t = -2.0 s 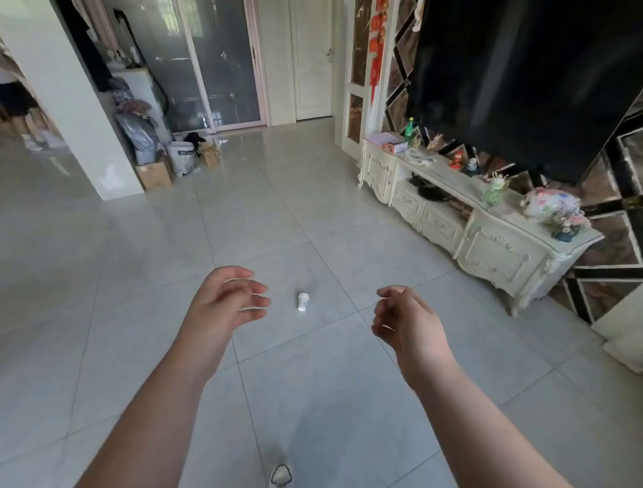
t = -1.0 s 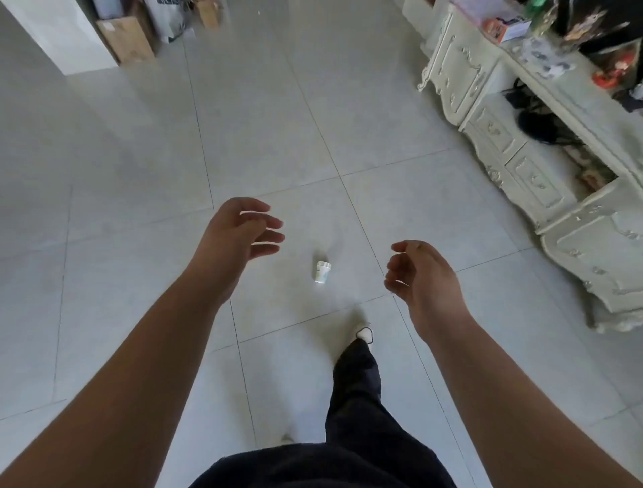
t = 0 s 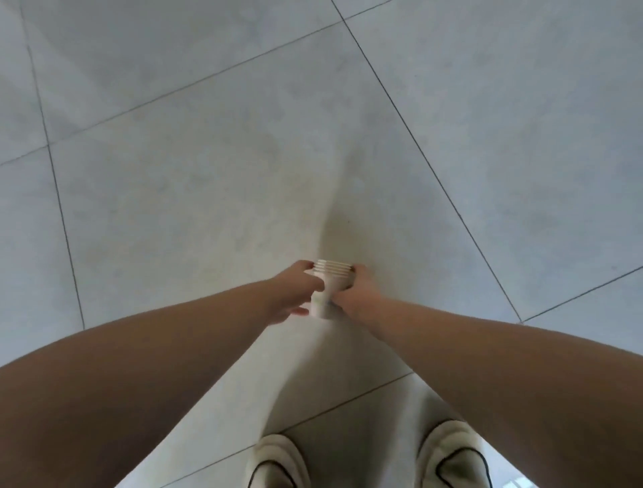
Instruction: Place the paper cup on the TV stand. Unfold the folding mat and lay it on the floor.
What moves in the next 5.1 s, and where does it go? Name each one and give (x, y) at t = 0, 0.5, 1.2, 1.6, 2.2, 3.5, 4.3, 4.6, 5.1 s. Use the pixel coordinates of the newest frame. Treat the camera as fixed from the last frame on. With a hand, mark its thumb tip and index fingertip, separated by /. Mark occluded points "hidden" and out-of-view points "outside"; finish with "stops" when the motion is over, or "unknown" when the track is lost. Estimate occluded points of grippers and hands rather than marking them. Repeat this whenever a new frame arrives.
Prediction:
white paper cup stack: (331, 287) (393, 88) hidden hidden hidden hidden hidden hidden hidden
left hand: (320, 291)/(320, 271) (367, 135)/(340, 87) unknown
right hand: (328, 296)/(346, 271) (397, 117)/(418, 79) unknown

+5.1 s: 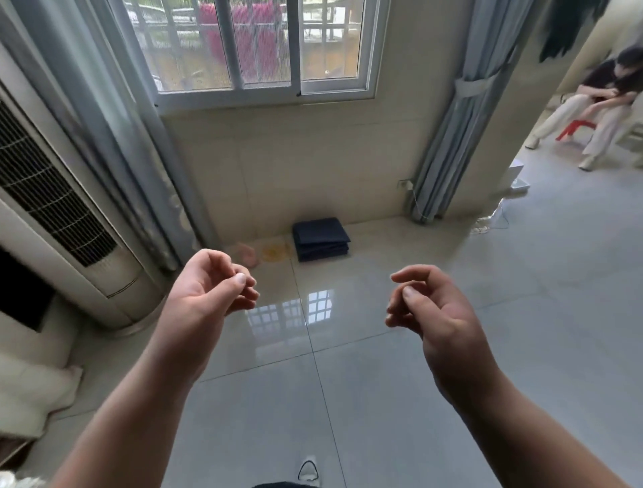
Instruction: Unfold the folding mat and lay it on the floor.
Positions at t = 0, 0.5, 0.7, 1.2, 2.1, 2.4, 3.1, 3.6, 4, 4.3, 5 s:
blue folding mat: (320, 238) (320, 238) (320, 238) (320, 238) (320, 238) (321, 239) (320, 241) (327, 208) (329, 138) (322, 106) (264, 115)
left hand: (245, 279)/(232, 277) (314, 172)/(310, 168) (334, 146)/(332, 144) (327, 130)/(327, 127) (311, 217)/(309, 215) (308, 234)/(299, 233) (308, 238)/(302, 249) (309, 203)/(305, 214) (304, 131)/(301, 146) (294, 96)/(289, 114) (259, 112)/(251, 137)
right hand: (410, 293)/(394, 284) (412, 180)/(404, 175) (413, 154)/(406, 151) (383, 127)/(377, 126) (342, 217)/(340, 215) (337, 232)/(342, 230) (337, 233)/(336, 239) (350, 200)/(350, 208) (358, 120)/(357, 133) (354, 92)/(352, 102) (290, 85)/(289, 102)

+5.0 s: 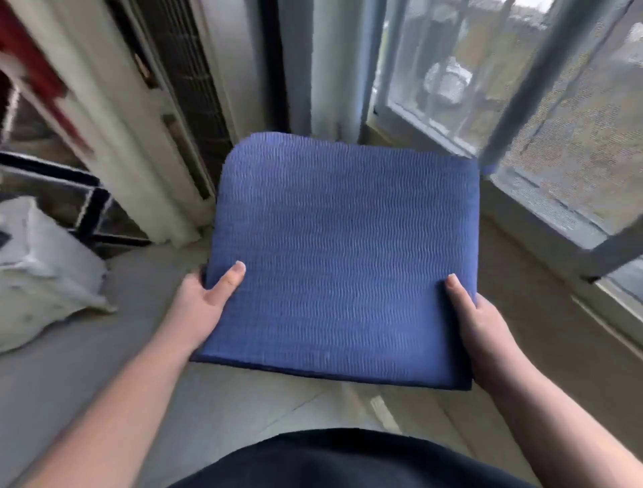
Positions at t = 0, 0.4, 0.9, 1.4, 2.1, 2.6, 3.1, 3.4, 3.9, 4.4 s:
blue folding mat: (342, 262) (126, 404) hidden hidden hidden outside outside outside outside outside
left hand: (240, 267)/(236, 275) outside unknown
right hand: (450, 278)/(429, 292) (253, 324)/(261, 335) outside unknown

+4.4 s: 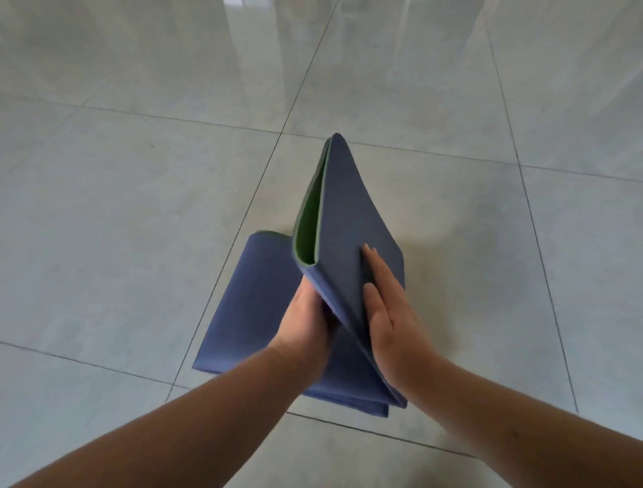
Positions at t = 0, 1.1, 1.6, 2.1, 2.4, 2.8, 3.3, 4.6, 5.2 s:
blue folding mat: (320, 287) (374, 336) (388, 332) (394, 333) (391, 334) (391, 327) (463, 343) (400, 339) (394, 342)
left hand: (336, 275)/(353, 269) (472, 384)/(468, 359) (414, 328)/(428, 311) (238, 310)/(228, 283) (212, 288)/(217, 302) (340, 232)/(348, 229) (552, 295)/(554, 270) (486, 359)/(473, 318) (467, 340)/(458, 305)
right hand: (369, 284)/(366, 245) (529, 440)/(517, 440) (492, 401)/(496, 416) (327, 327)/(317, 322) (324, 321)/(314, 307) (407, 234)/(391, 235) (586, 263)/(560, 267) (561, 342)/(555, 306) (506, 344)/(519, 316)

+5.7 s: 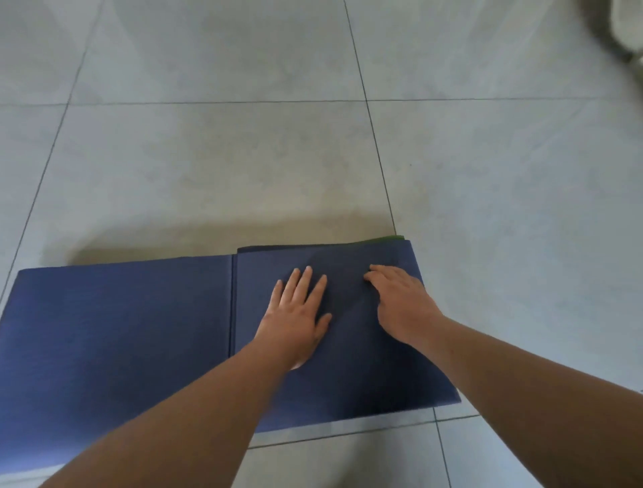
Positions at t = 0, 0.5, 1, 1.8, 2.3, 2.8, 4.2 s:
blue folding mat: (231, 342) (231, 342) (234, 338) (225, 344) (232, 352) (221, 356) (304, 296)
left hand: (327, 308)/(320, 270) (403, 294)/(389, 259) (410, 309)/(386, 267) (107, 261)/(69, 168) outside (152, 336)/(138, 276) (432, 324)/(474, 254)
right hand: (387, 298)/(367, 270) (455, 307)/(449, 302) (435, 302)/(419, 294) (203, 353)/(139, 309) (356, 308)/(348, 283) (313, 328)/(305, 296) (547, 244)/(525, 210)

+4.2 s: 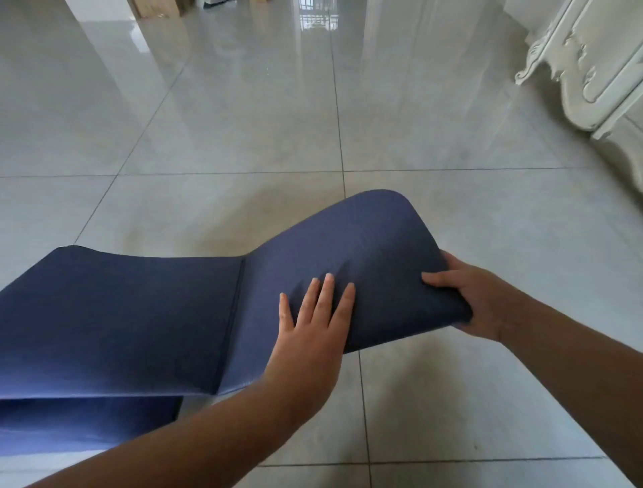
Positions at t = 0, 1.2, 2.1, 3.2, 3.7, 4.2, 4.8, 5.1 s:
blue folding mat: (236, 317) (422, 348) (333, 353) (333, 353) (333, 353) (275, 349) (364, 335) (415, 348)
left hand: (331, 344)/(344, 281) outside/(538, 427) (376, 399)/(374, 363) (84, 400)/(96, 354) (35, 394)/(44, 358) outside (118, 366)/(150, 315) (208, 423)/(230, 381)
right hand: (421, 280)/(409, 253) outside (397, 384)/(398, 349) (98, 402)/(122, 368) (94, 399)/(119, 365) (72, 359)/(78, 338) (176, 293)/(184, 300) (327, 344)/(349, 319)

